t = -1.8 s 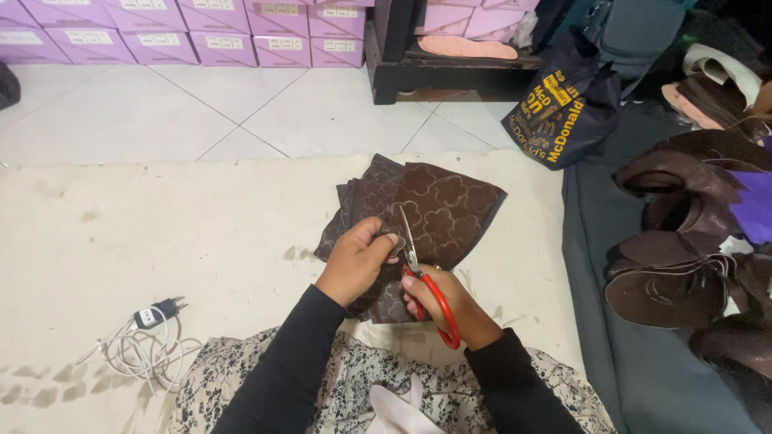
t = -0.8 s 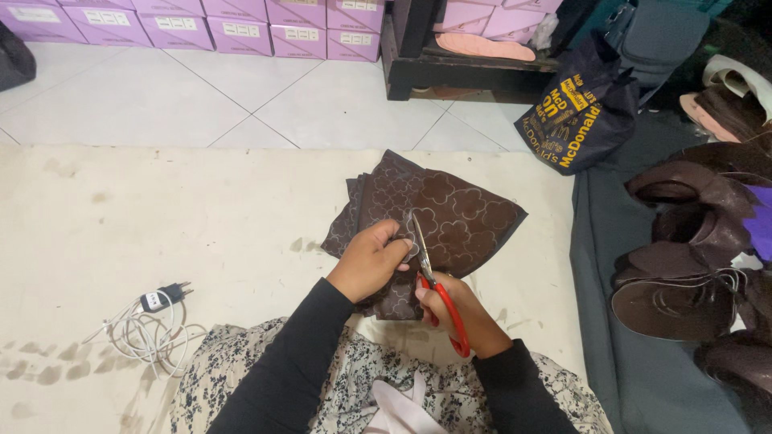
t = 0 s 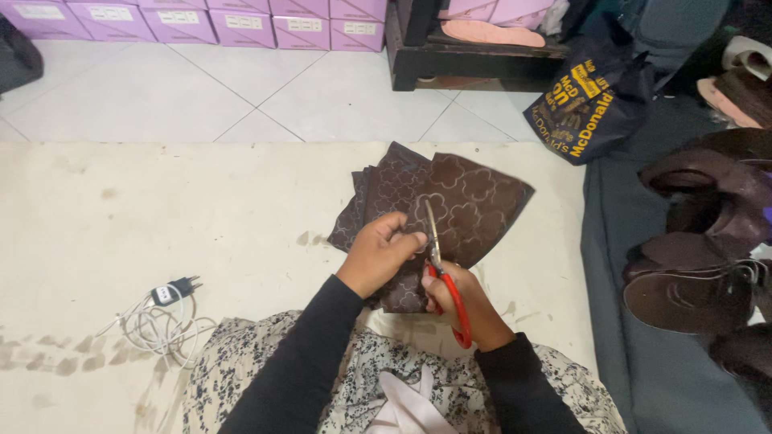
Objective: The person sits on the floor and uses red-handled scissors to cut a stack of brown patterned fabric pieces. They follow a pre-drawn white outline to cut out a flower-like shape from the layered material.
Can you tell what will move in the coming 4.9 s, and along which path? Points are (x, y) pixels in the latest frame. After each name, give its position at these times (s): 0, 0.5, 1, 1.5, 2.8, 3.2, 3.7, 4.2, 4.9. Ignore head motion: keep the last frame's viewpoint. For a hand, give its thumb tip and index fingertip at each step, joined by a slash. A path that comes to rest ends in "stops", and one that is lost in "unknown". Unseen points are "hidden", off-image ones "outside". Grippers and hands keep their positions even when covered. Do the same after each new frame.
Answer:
brown fabric sheet with flower outlines: (470, 207) (474, 203) (479, 211) (478, 217) (473, 226) (475, 229) (473, 244) stops
left hand: (421, 237)/(422, 237) (428, 235)/(429, 227) (420, 232)/(420, 235) (419, 239)/(420, 240) (417, 246)/(417, 247) (416, 240)/(416, 250) (417, 249)/(409, 256) (415, 249)/(412, 256) (419, 249)/(417, 248)
right hand: (428, 279)/(427, 288) (428, 272)/(423, 279) (424, 279)/(421, 285) (426, 285)/(424, 290) (431, 296)/(438, 302) (430, 296)/(437, 304) (429, 301)/(436, 304) (431, 298)/(439, 305) (429, 300)/(432, 302)

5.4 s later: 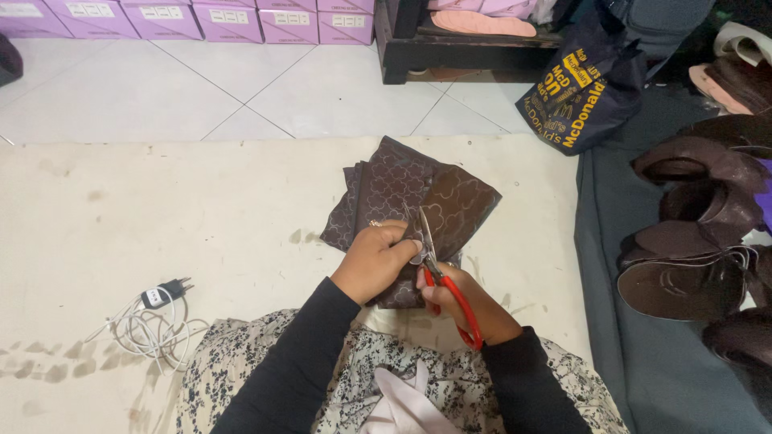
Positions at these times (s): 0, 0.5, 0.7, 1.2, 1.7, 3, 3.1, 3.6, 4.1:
red-handled scissors: (438, 274) (439, 271) (439, 271) (438, 273) (438, 277) (434, 276) (434, 274) (422, 268) (422, 260)
brown fabric sheet with flower outlines: (454, 212) (448, 206) (448, 204) (450, 206) (448, 209) (450, 222) (450, 221) (431, 202) (459, 199)
left hand: (416, 245)/(417, 249) (419, 242)/(423, 250) (418, 241)/(424, 249) (416, 242)/(423, 252) (415, 244)/(418, 258) (405, 242)/(406, 255) (406, 241)/(411, 247) (410, 234)/(407, 231) (413, 221)/(412, 219)
right hand: (426, 291)/(425, 294) (426, 286)/(428, 288) (427, 284)/(428, 288) (426, 287)/(429, 291) (427, 290)/(429, 294) (425, 289)/(432, 296) (424, 287)/(429, 292) (410, 279)/(406, 280) (411, 272)/(408, 269)

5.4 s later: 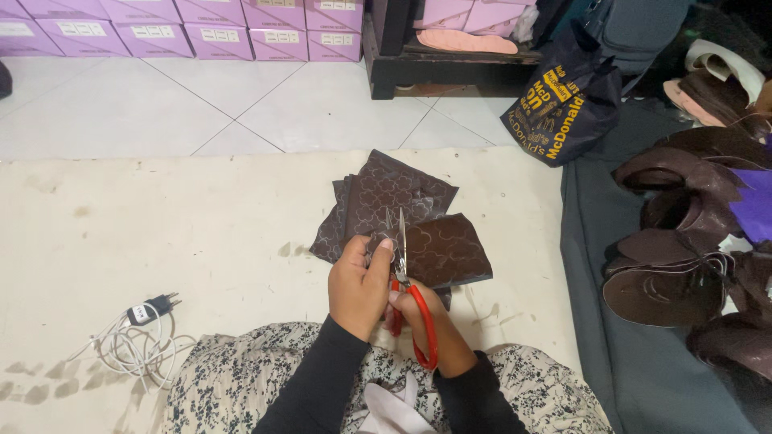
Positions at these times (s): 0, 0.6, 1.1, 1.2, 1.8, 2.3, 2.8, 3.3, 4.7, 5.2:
red-handled scissors: (404, 283) (403, 283) (404, 284) (404, 284) (403, 290) (408, 296) stops
brown fabric sheet with flower outlines: (439, 251) (439, 250) (438, 253) (437, 254) (427, 266) (425, 271) (422, 275) (422, 271) (416, 275) (414, 276)
left hand: (387, 243)/(385, 251) (383, 244)/(384, 252) (382, 243)/(381, 248) (382, 243)/(381, 248) (379, 249)/(374, 248) (379, 255)/(377, 256) (380, 258)/(379, 260) (383, 258)/(382, 255) stops
right hand: (396, 292)/(389, 307) (394, 294)/(392, 308) (396, 295)/(392, 305) (397, 297)/(393, 305) (398, 303)/(397, 314) (401, 308)/(402, 319) (400, 311)/(405, 322) (406, 304)/(405, 318) (402, 308)/(402, 319) (399, 309)/(400, 318)

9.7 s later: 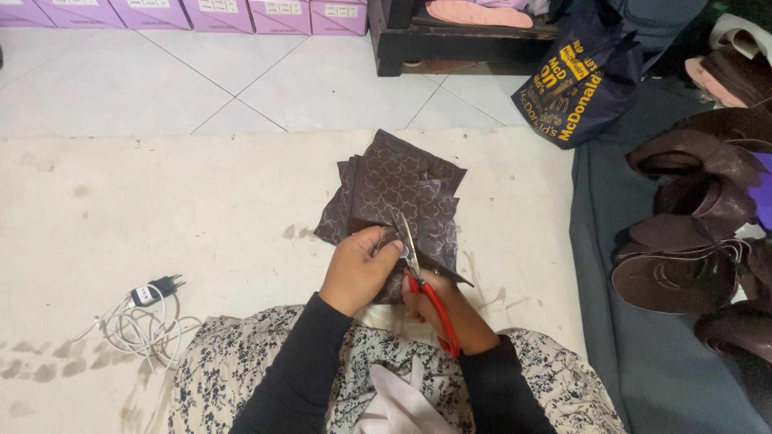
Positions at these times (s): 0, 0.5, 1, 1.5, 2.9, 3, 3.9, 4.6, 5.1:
red-handled scissors: (417, 277) (417, 273) (415, 261) (414, 249) (428, 257) (428, 257) (458, 229) (472, 218) (477, 218)
brown fabric sheet with flower outlines: (420, 259) (422, 254) (425, 240) (420, 230) (415, 237) (415, 237) (340, 228) stops
left hand: (397, 244)/(404, 249) (396, 242)/(404, 247) (396, 226)/(401, 241) (393, 216)/(399, 225) (395, 223)/(402, 227) (395, 222)/(403, 226) (411, 236)/(413, 234) (410, 233)/(409, 236) (398, 234)/(407, 234)
right hand: (410, 297)/(410, 300) (407, 288)/(407, 294) (407, 269)/(405, 282) (408, 262)/(404, 270) (420, 270)/(424, 283) (421, 271)/(426, 284) (434, 236)/(437, 243) (437, 226)/(439, 231) (438, 230)/(450, 229)

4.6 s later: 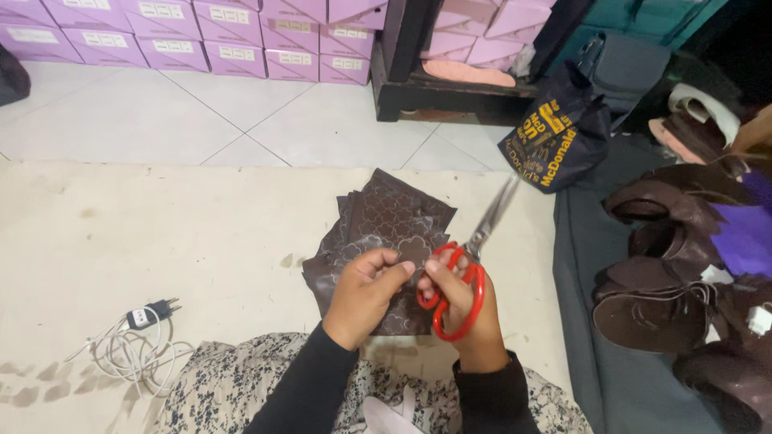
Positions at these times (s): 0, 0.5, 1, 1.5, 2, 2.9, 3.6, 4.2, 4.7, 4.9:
red-handled scissors: (468, 256) (473, 257) (465, 261) (458, 269) (423, 296) (442, 299) (430, 301) (426, 303) (426, 283) (449, 252)
brown fabric sheet with flower outlines: (350, 263) (350, 263) (350, 263) (350, 263) (350, 263) (350, 263) (357, 253) (370, 253) (376, 234) (402, 210)
small brown flower cutout: (414, 252) (409, 274) (412, 267) (400, 261) (394, 247) (276, 242) stops
left hand: (409, 268)/(408, 270) (398, 268)/(406, 269) (403, 264)/(410, 266) (395, 259)/(402, 256) (399, 256)/(393, 239) (280, 231)/(270, 231) (326, 272)/(312, 256) (354, 273)/(334, 255) (365, 253)/(355, 253) (385, 231)/(376, 228)
right hand: (435, 262)/(437, 267) (436, 266)/(447, 266) (430, 269)/(441, 270) (431, 278)/(433, 277) (407, 310)/(403, 306) (424, 306)/(421, 307) (408, 307)/(409, 307) (403, 313)/(406, 311) (404, 288)/(409, 296) (420, 251)/(432, 251)

